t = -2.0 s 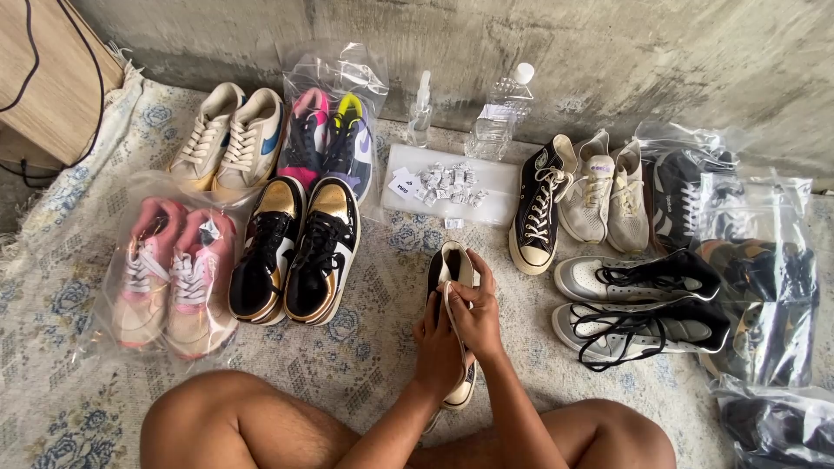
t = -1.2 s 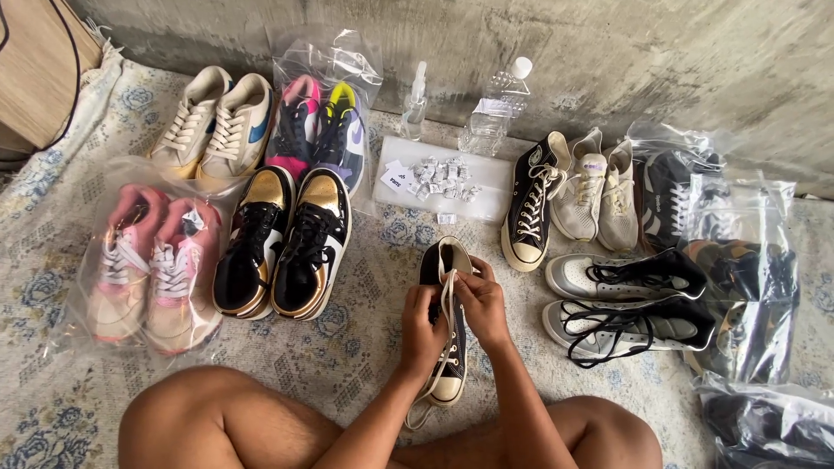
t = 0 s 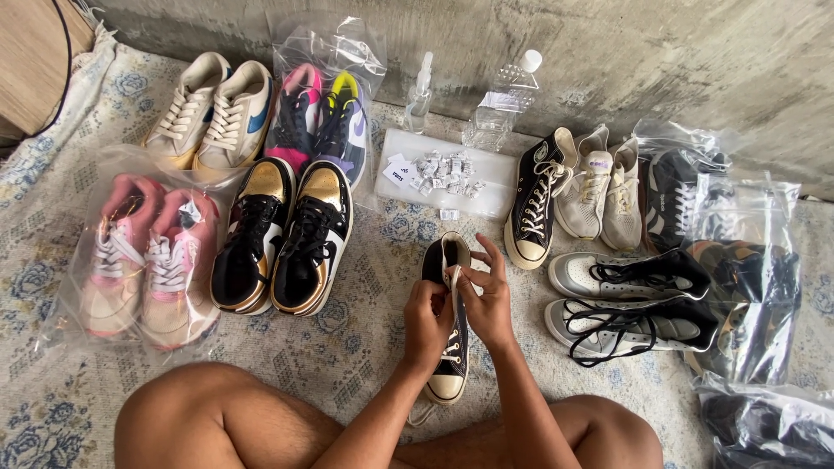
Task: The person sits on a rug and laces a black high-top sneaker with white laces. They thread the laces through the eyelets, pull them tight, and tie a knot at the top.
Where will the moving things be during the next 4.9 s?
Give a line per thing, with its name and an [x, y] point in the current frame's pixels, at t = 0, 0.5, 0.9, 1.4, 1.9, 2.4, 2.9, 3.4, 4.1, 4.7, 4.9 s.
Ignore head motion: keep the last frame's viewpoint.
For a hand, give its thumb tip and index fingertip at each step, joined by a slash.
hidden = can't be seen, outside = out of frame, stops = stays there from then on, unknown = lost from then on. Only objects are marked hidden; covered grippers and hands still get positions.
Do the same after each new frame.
white shoelace: [453, 297] [453, 301] [458, 302] [455, 292] [486, 343] [487, 344] [488, 368] [455, 325] [453, 318] stops
left hand: [452, 295]/[445, 300] [465, 295]/[462, 276] [458, 297]/[462, 302] [462, 314]/[456, 313] [459, 320]/[454, 316] [457, 320]/[453, 317] [433, 308]/[437, 298] [455, 312]/[441, 308] [448, 318]/[449, 310] [436, 317]/[448, 312] [437, 316]/[449, 311]
right hand: [455, 271]/[445, 268] [457, 283]/[447, 280] [465, 289]/[453, 289] [484, 289]/[469, 283] [524, 283]/[509, 270] [547, 260]/[517, 256] [568, 287]/[535, 293] [461, 326]/[466, 332] [452, 307]/[455, 306] [441, 317]/[450, 312] [444, 316]/[449, 312]

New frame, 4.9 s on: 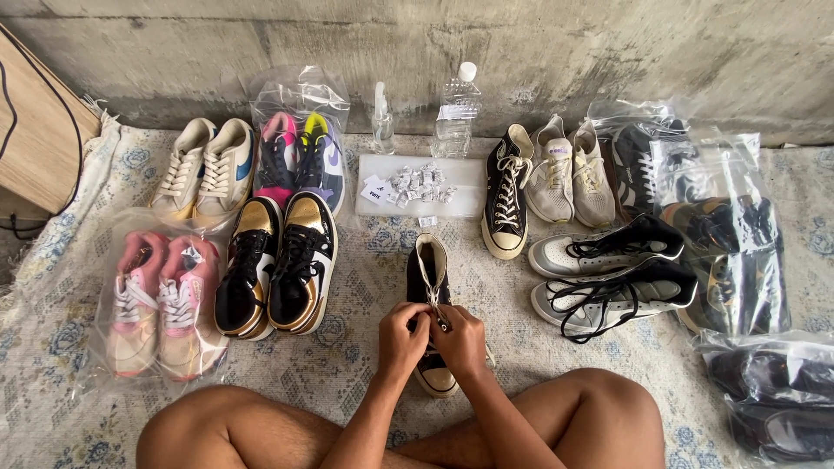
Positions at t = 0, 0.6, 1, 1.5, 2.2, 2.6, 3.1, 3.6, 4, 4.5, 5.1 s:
white shoelace: [437, 315] [433, 311] [431, 324] [434, 317] [432, 316] [432, 316] [425, 320] [425, 322] [428, 328] [411, 307] [418, 311]
left hand: [421, 316]/[432, 310] [433, 303]/[438, 320] [421, 303]/[428, 309] [429, 309]/[434, 313] [428, 309]/[430, 312] [430, 311]/[431, 312] [414, 301]/[417, 301] [415, 298]/[442, 325] [423, 332]/[437, 339] [375, 272]/[387, 271] [378, 286]/[383, 284]
right hand: [430, 316]/[434, 311] [434, 321]/[433, 317] [429, 357]/[444, 363] [432, 333]/[434, 314] [429, 330]/[435, 318] [432, 330]/[436, 323] [423, 342]/[423, 351] [425, 349]/[422, 354] [417, 364]/[413, 364] [430, 358]/[425, 364] [435, 351]/[429, 360]

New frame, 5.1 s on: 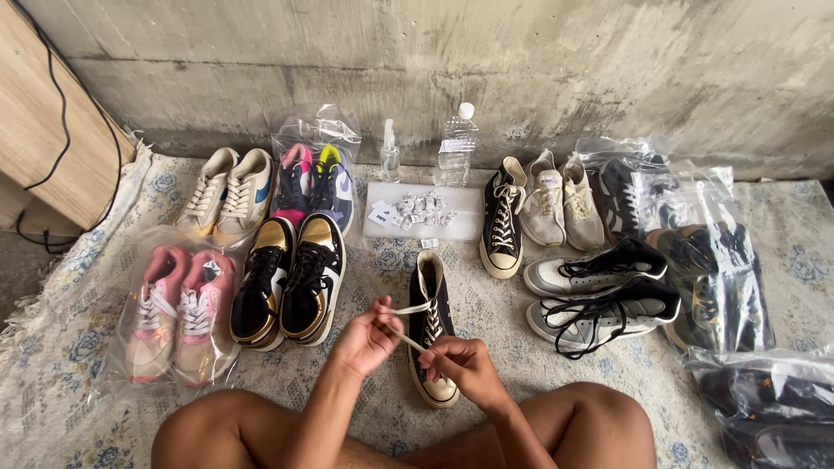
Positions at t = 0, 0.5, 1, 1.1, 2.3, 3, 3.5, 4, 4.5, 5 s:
left hand: [378, 300]/[383, 298] [367, 258]/[382, 262] [374, 251]/[382, 255] [373, 250]/[381, 254] [379, 336]/[384, 327] [381, 329]/[381, 325] [408, 340]/[409, 330] [408, 336]/[409, 320] stops
right hand: [429, 357]/[424, 366] [425, 362]/[422, 370] [426, 365]/[424, 371] [425, 365]/[425, 373] [452, 351]/[458, 352] [451, 351]/[458, 353] [428, 344]/[425, 336] [418, 343]/[417, 332] [417, 341]/[413, 339] [415, 343]/[412, 344]

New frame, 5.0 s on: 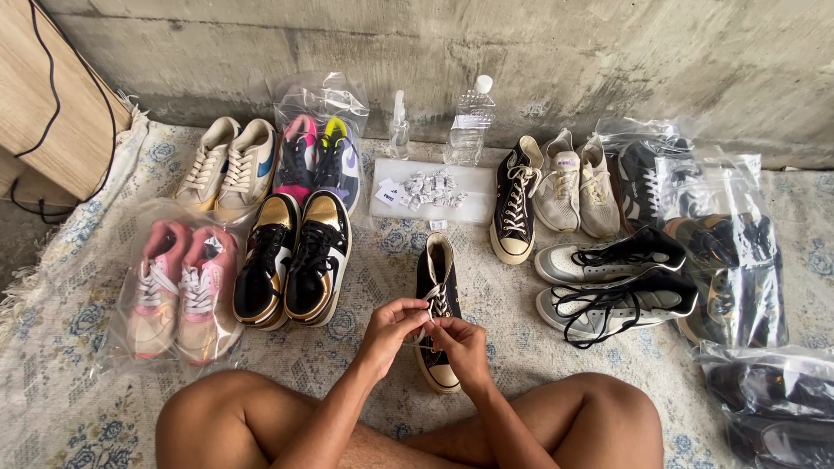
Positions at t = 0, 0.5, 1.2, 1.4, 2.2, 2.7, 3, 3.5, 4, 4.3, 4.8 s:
left hand: [424, 320]/[427, 305] [424, 322]/[424, 306] [432, 324]/[435, 308] [438, 324]/[437, 313] [405, 322]/[403, 294] [422, 316]/[423, 318] [417, 310]/[417, 308] [422, 309]/[418, 304] [420, 309]/[417, 307] [422, 307]/[423, 309] [433, 324]/[432, 315]
right hand: [430, 328]/[426, 328] [438, 319]/[433, 324] [444, 310]/[443, 313] [441, 313]/[440, 316] [442, 313]/[441, 317] [427, 328]/[424, 326] [437, 325]/[442, 298] [428, 326]/[436, 313] [433, 322]/[440, 316] [436, 322]/[442, 318] [442, 318]/[447, 314]

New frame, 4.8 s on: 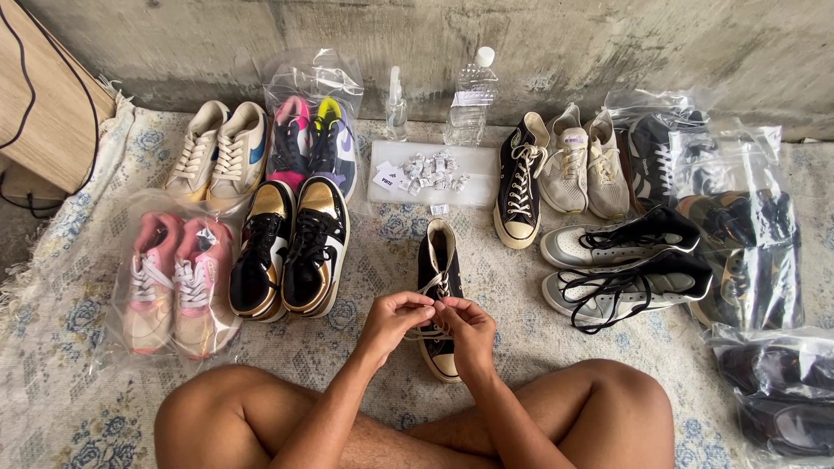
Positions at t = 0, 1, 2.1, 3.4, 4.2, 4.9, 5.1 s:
left hand: [432, 311]/[430, 302] [418, 300]/[421, 293] [421, 301]/[422, 283] [440, 310]/[440, 310] [435, 311]/[437, 307] [378, 269]/[385, 266] [365, 271]/[377, 249]
right hand: [440, 305]/[446, 301] [431, 307]/[430, 304] [442, 306]/[438, 311] [440, 296]/[441, 296] [447, 305]/[440, 311] [519, 286]/[504, 284] [528, 296]/[521, 311]

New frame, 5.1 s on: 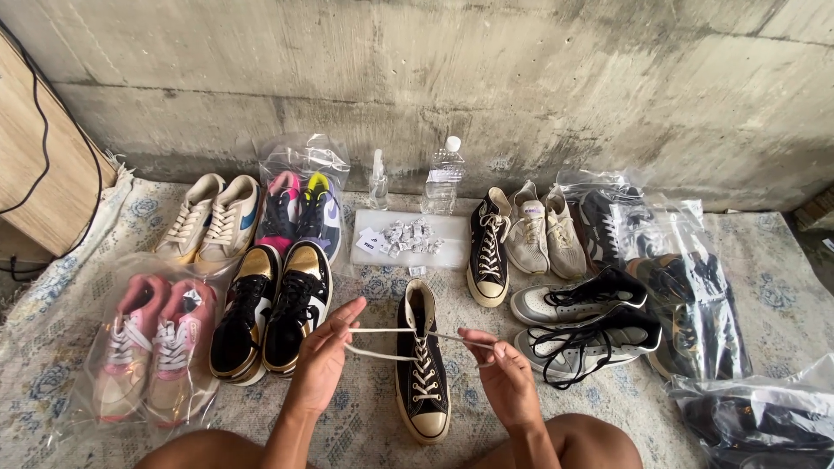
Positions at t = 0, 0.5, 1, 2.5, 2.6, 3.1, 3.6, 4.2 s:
white shoelace: [414, 345] [418, 352] [419, 360] [421, 362] [421, 362] [417, 358] stops
left hand: [347, 331]/[358, 310] [371, 340]/[368, 352] [406, 385]/[404, 390] [413, 382]/[411, 381] [415, 379]/[410, 379] [395, 361]/[401, 366] [351, 341]/[359, 343] [386, 345]/[390, 335]
right hand: [495, 350]/[490, 365] [454, 349]/[449, 351] [437, 360]/[438, 364] [430, 376]/[434, 378] [425, 378]/[430, 381] [450, 364]/[442, 367] [481, 353]/[468, 355] [448, 349]/[441, 339]

